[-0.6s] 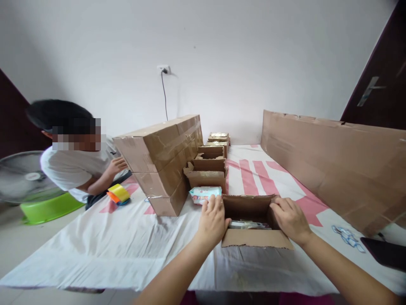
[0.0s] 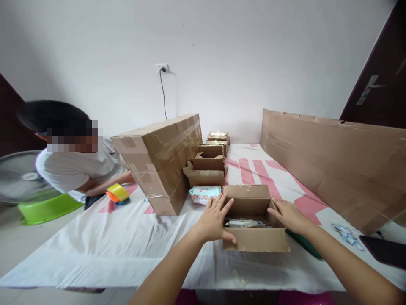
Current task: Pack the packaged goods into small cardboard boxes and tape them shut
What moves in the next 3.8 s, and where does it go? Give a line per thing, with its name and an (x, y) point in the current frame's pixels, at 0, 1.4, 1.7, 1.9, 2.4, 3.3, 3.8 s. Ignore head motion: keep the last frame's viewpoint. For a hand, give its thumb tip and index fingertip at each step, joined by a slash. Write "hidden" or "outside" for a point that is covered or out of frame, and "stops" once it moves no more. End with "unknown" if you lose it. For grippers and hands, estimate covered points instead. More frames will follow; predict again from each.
small cardboard box with torn flaps: (252, 221) (252, 222) (251, 222) (246, 231) stops
white snack packet: (247, 223) (245, 221) (248, 215) (250, 206) (233, 212) (200, 174) (206, 167)
left hand: (237, 246)/(232, 200) (236, 245)/(232, 204) (238, 237)/(232, 198) (237, 214)/(222, 181) (219, 201)/(217, 193) (190, 168)/(190, 166) (196, 165)/(194, 162)
right hand: (268, 208)/(269, 195) (259, 214)/(263, 220) (263, 204)/(263, 210) (266, 193)/(265, 200) (252, 186)/(253, 194) (207, 173)/(208, 170) (216, 165)/(217, 162)

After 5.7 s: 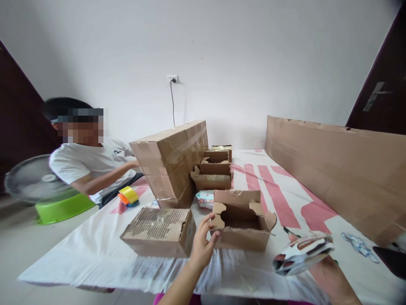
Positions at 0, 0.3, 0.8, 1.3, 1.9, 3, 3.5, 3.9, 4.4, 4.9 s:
small cardboard box with torn flaps: (241, 223) (241, 223) (234, 207) (227, 212) (218, 219) (212, 201) (208, 193) (210, 192) (205, 190) (205, 190)
white snack packet: (303, 254) (289, 261) (282, 270) (274, 279) (236, 252) (224, 213) (220, 206) (219, 203) (207, 204) (204, 203)
left hand: (218, 230)/(218, 227) (218, 219)/(217, 223) (202, 200)/(204, 204) unknown
right hand: (316, 252)/(299, 242) (304, 256)/(288, 240) unknown

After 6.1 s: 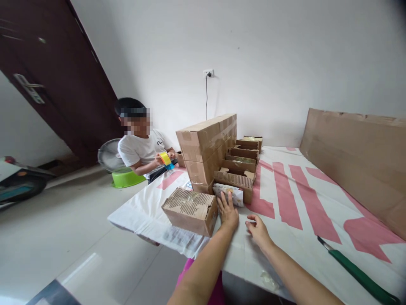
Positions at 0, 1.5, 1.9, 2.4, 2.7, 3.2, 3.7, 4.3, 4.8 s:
small cardboard box with corrugated top: (190, 211) (190, 211) (191, 211) (219, 204) (239, 211) (276, 230) (289, 234) (292, 236) (290, 241)
left hand: (233, 209)/(229, 193) (202, 230)/(199, 223) (159, 207)/(168, 206) unknown
right hand: (246, 220)/(247, 218) (233, 219)/(233, 218) (214, 242)/(217, 219) (238, 229)/(249, 206) (258, 230)/(269, 213) (299, 248)/(311, 237) (314, 257)/(329, 244) (317, 256)/(327, 240) (338, 246)/(332, 240)

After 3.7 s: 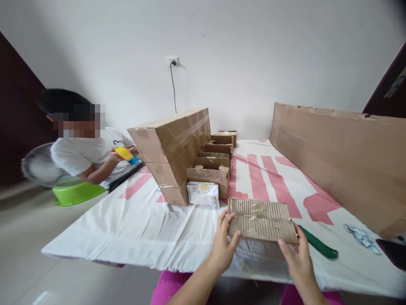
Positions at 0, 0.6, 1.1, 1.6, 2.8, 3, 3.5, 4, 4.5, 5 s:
green utility knife: (317, 243) (317, 243) (317, 243) (304, 233) (259, 219) (257, 219) (258, 219) (261, 219) stops
left hand: (236, 231)/(234, 215) (238, 231)/(237, 216) (238, 222)/(242, 216) (253, 239)/(260, 232) (251, 239)/(255, 232) (251, 239)/(255, 233) (250, 237)/(253, 231) (240, 221)/(240, 224) (238, 222)/(246, 217) (238, 225)/(241, 211)
right hand: (280, 238)/(292, 224) (282, 237)/(290, 221) (298, 225)/(294, 220) (309, 240)/(305, 230) (272, 220)/(254, 213) (269, 219)/(251, 214) (274, 222)/(253, 213) (278, 225)/(256, 214) (272, 220)/(255, 213) (266, 219)/(254, 216)

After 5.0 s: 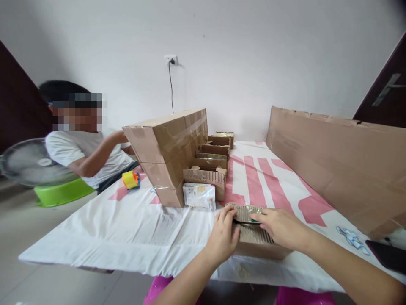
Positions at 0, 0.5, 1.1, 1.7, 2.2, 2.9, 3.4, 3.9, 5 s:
small cardboard box with corrugated top: (258, 231) (257, 231) (259, 232) (261, 233) (264, 233) (264, 232) (267, 234) (264, 238) (261, 238)
green utility knife: (260, 222) (264, 224) (268, 225) (275, 227) (291, 217) (305, 233) (299, 237) stops
yellow snack box: hidden hidden hidden hidden hidden hidden (263, 233) (263, 233) (263, 242)
left hand: (235, 227)/(238, 214) (235, 227)/(239, 214) (237, 228)/(241, 214) (240, 231)/(242, 212) (238, 225)/(240, 210) (246, 229)/(247, 216) (249, 248)/(250, 251) (256, 272)/(250, 260) (247, 255)/(252, 254)
right hand: (263, 221)/(251, 218) (267, 228)/(250, 218) (271, 229)/(253, 219) (277, 230)/(260, 221) (306, 229)/(279, 212) (305, 234)/(298, 226) (298, 236)/(291, 228) (296, 239)/(289, 229) (277, 248)/(265, 231)

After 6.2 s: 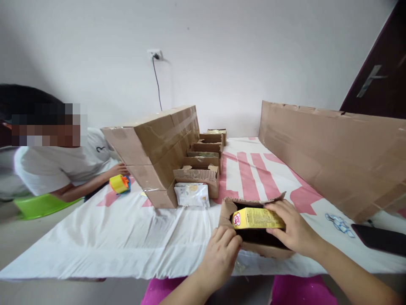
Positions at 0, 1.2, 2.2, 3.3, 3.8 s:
small cardboard box with corrugated top: (255, 229) (262, 225) (250, 216) (249, 208) (249, 208)
yellow snack box: (258, 219) (301, 193) (305, 208) (262, 254) (258, 255)
left hand: (238, 245)/(241, 243) (233, 232)/(226, 213) (233, 239)/(228, 213) (236, 269)/(233, 237) (236, 276)/(236, 240)
right hand: (269, 224)/(264, 209) (306, 204)/(310, 199) (320, 212)/(309, 206) (290, 289)/(279, 232) (291, 272)/(272, 233)

